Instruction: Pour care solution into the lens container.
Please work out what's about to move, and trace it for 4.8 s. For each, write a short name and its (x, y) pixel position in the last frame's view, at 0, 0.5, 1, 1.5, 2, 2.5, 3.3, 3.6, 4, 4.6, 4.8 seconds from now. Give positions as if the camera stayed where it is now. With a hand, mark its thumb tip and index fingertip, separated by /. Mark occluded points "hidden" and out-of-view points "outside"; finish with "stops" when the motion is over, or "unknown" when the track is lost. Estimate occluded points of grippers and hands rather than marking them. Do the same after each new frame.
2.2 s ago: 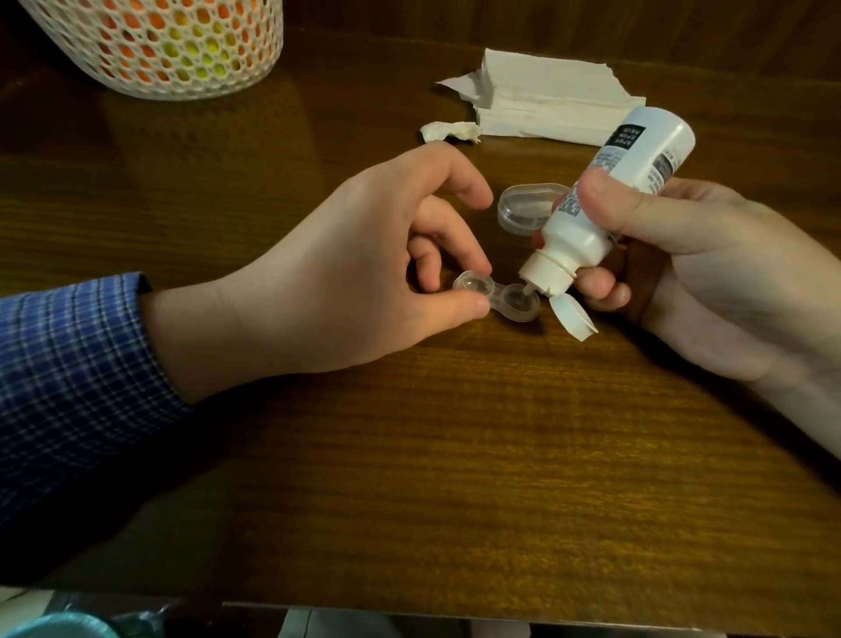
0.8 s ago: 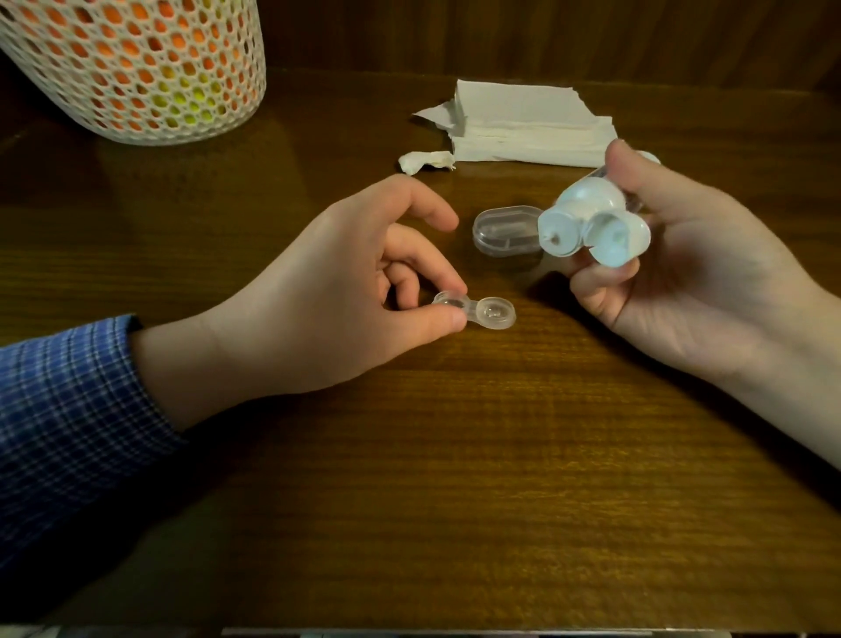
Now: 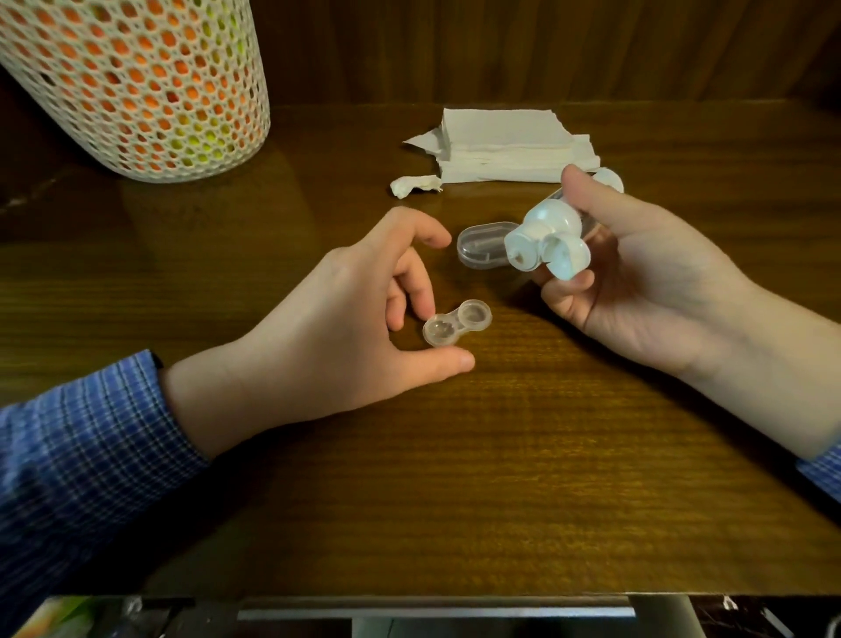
white care solution bottle: (561, 221) (606, 209) (589, 226) (568, 230) stops
clear two-well lens container: (457, 322) (492, 327) (487, 322) stops
left hand: (481, 360)/(461, 232) (480, 339)/(484, 246) (490, 331)/(495, 220) (494, 340)/(493, 255) (490, 333)/(487, 317) stops
right hand: (552, 172)/(543, 207) (599, 159)/(588, 204) (568, 180)/(555, 221) (540, 208)/(523, 219) (546, 217)/(520, 225) stops

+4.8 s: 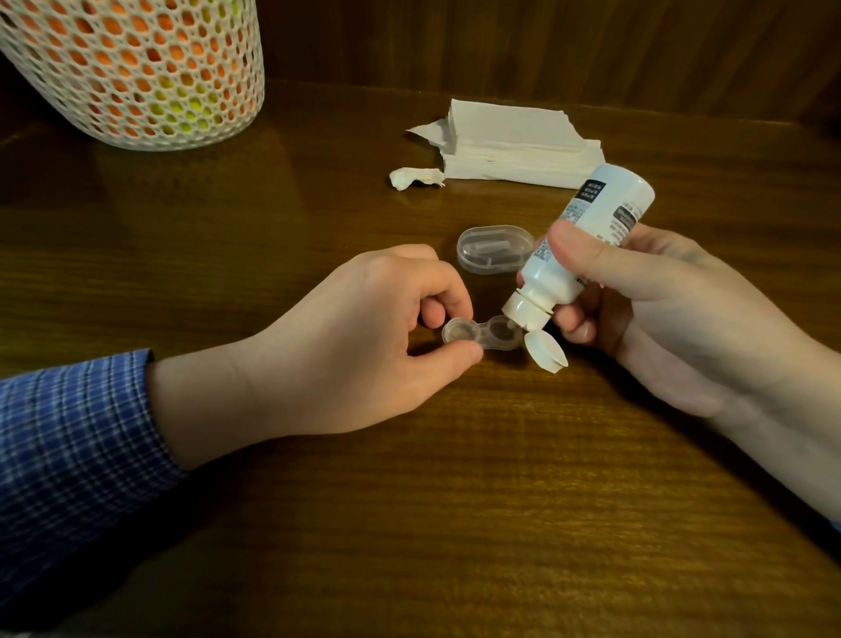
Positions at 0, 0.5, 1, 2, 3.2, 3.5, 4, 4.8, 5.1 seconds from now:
white care solution bottle: (581, 242) (584, 244) (590, 236) (590, 247) (586, 249) (587, 249) (590, 248) (684, 202) (769, 183)
left hand: (491, 349)/(484, 331) (490, 347)/(482, 332) (488, 347)/(484, 331) (491, 349)/(487, 331) (491, 351)/(487, 332) (490, 350)/(486, 334) (489, 348)/(486, 329) (496, 340)/(480, 255) (693, 280)/(593, 119)
right hand: (563, 229)/(534, 231) (560, 230)/(531, 235) (564, 215)/(534, 230) (567, 217)/(539, 240) (560, 225)/(531, 240) (560, 228)/(537, 242) (570, 205)/(542, 246) (652, 157)/(588, 192) (674, 150)/(585, 163)

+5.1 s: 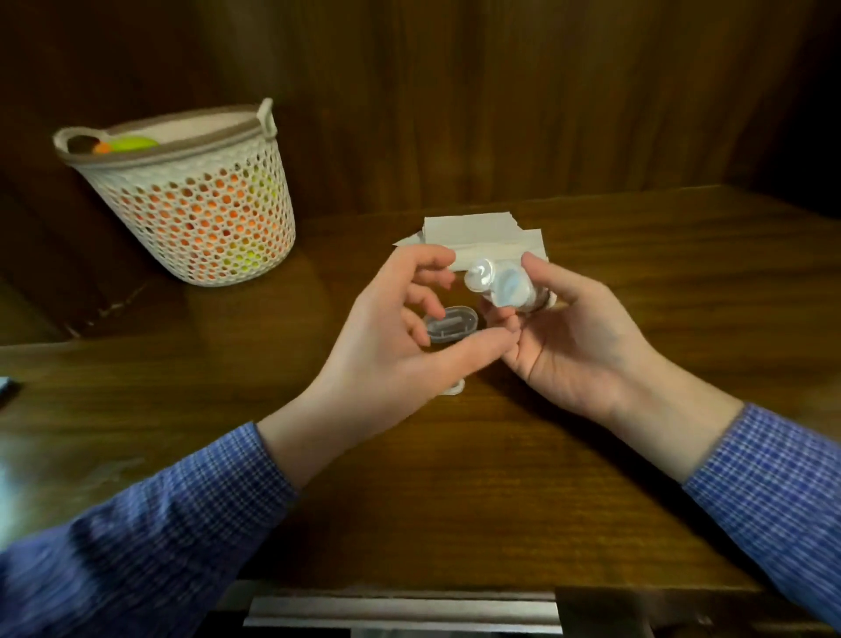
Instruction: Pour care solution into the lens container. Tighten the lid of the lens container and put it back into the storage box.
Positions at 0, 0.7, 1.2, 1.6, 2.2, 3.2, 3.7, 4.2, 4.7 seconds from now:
white care solution bottle: (515, 287) (496, 284) (516, 271) (516, 277) (609, 235) (728, 222) (716, 235) stops
pink screw cap: hidden hidden hidden hidden (546, 336) (546, 336) (538, 337) (527, 314) (485, 361)
left hand: (504, 337)/(457, 253) (433, 204)/(440, 214) (508, 263)/(504, 204) (512, 276)/(508, 213) (647, 188)/(651, 146) (597, 171)/(618, 108) (395, 368)/(408, 341) (424, 403)/(439, 333) (425, 400)/(438, 336)
right hand: (514, 260)/(478, 268) (502, 262)/(464, 266) (487, 286)/(495, 297) (496, 287)/(509, 308) (599, 230)/(602, 212) (677, 240)/(730, 189) (511, 339)/(534, 295) (514, 329)/(507, 298) (486, 377)/(481, 357)

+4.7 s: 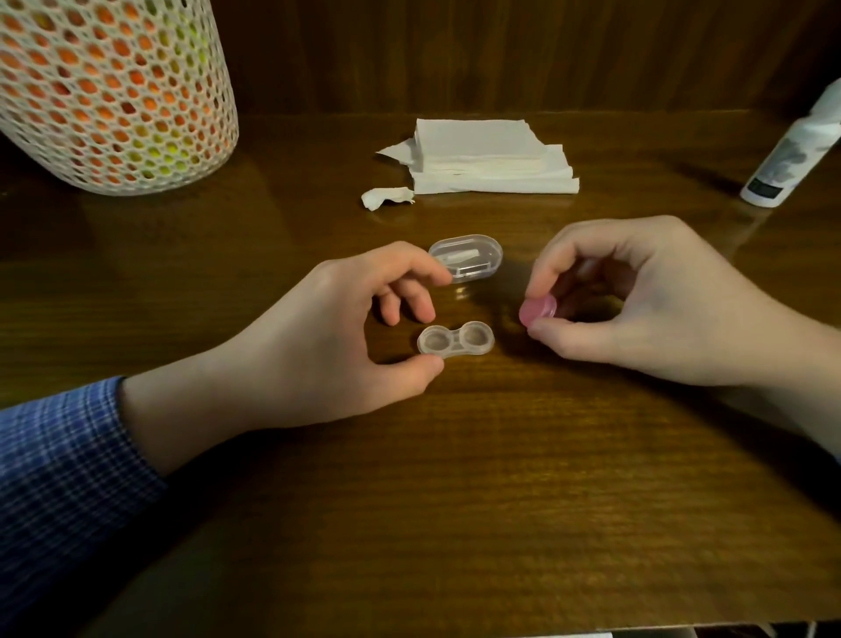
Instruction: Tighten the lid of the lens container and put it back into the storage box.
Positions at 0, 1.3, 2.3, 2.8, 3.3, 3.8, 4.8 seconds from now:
pink screw cap: (537, 310) (474, 335) (472, 336) (470, 339) stops
right hand: (535, 332)/(527, 305) (473, 356)/(468, 341) (470, 358)/(468, 349) (473, 358)/(465, 350) (475, 353)/(465, 348) (468, 355)/(459, 349) (453, 359)/(459, 359)

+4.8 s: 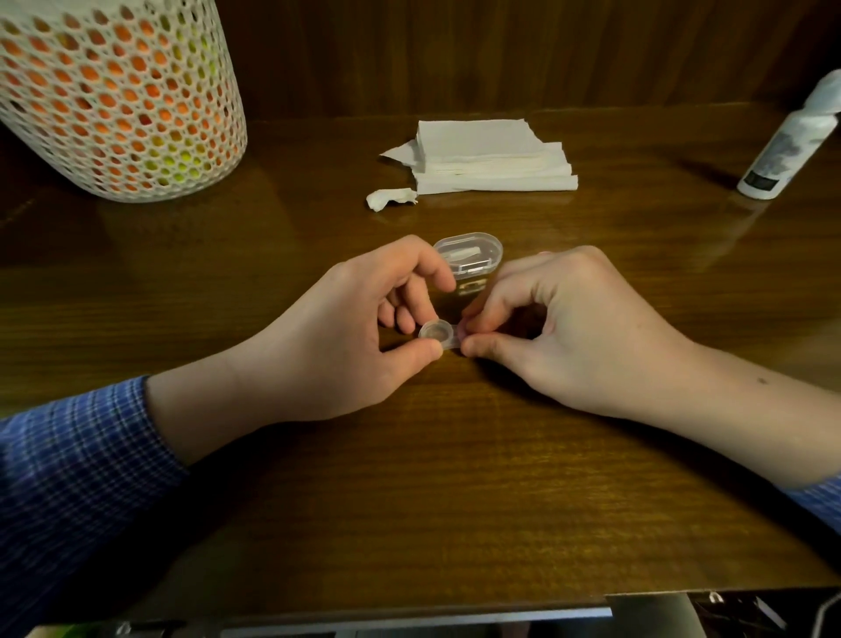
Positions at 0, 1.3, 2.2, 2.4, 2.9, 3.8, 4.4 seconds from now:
pink screw cap: (465, 333) (438, 320) (436, 326) stops
pink screw cap: hidden hidden (549, 270) (535, 281) (480, 307) (469, 323) (474, 326)
left hand: (446, 344)/(459, 278) (455, 343)/(460, 246) (452, 347)/(459, 278) (447, 344)/(458, 307) (449, 338)/(454, 328) stops
right hand: (455, 351)/(462, 351) (511, 274)/(490, 264) (531, 277)/(514, 247) (527, 299)/(508, 282) (478, 326)/(480, 308) (473, 340)/(471, 334) (479, 338)/(457, 327)

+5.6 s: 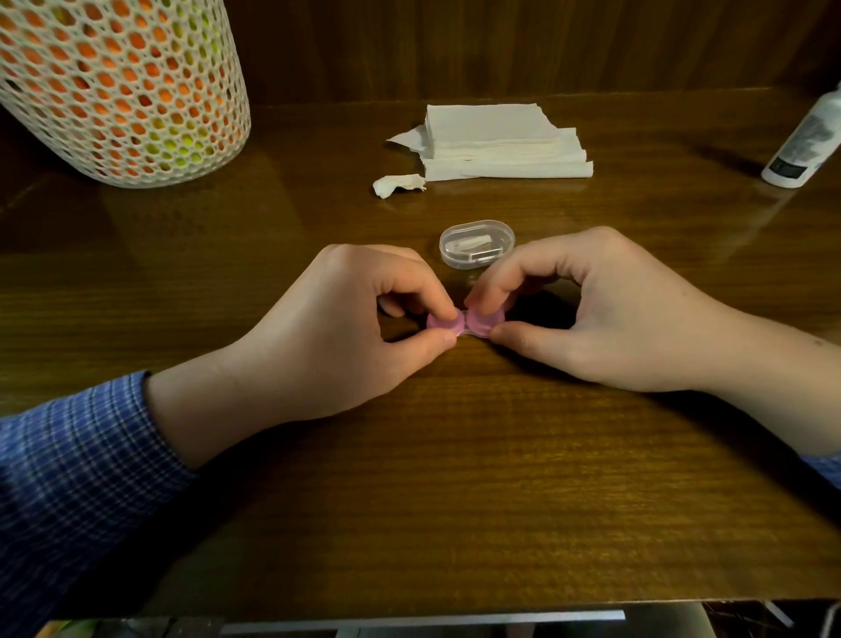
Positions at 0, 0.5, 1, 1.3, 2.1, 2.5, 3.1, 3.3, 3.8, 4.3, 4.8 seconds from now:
clear oval storage box: (477, 243) (477, 243) (477, 243) (477, 243) (477, 243) (477, 243) (477, 243) (477, 243) (473, 243) (459, 236) (452, 254)
left hand: (454, 334)/(465, 321) (455, 332)/(466, 319) (455, 333)/(466, 318) (459, 331)/(473, 316) (458, 334)/(469, 321) (461, 335)/(472, 323) (457, 332)/(467, 323) (458, 335)/(476, 319) (435, 268)/(443, 220) (451, 261)/(450, 204) (441, 268)/(442, 229)
right hand: (489, 334)/(475, 322) (487, 336)/(471, 328) (478, 340)/(470, 331) (482, 337)/(470, 332) (475, 339)/(481, 336) (480, 341)/(480, 338) (462, 341)/(472, 339) (467, 342)/(477, 338) (482, 264)/(480, 236) (470, 256)/(459, 231) (450, 261)/(444, 260)

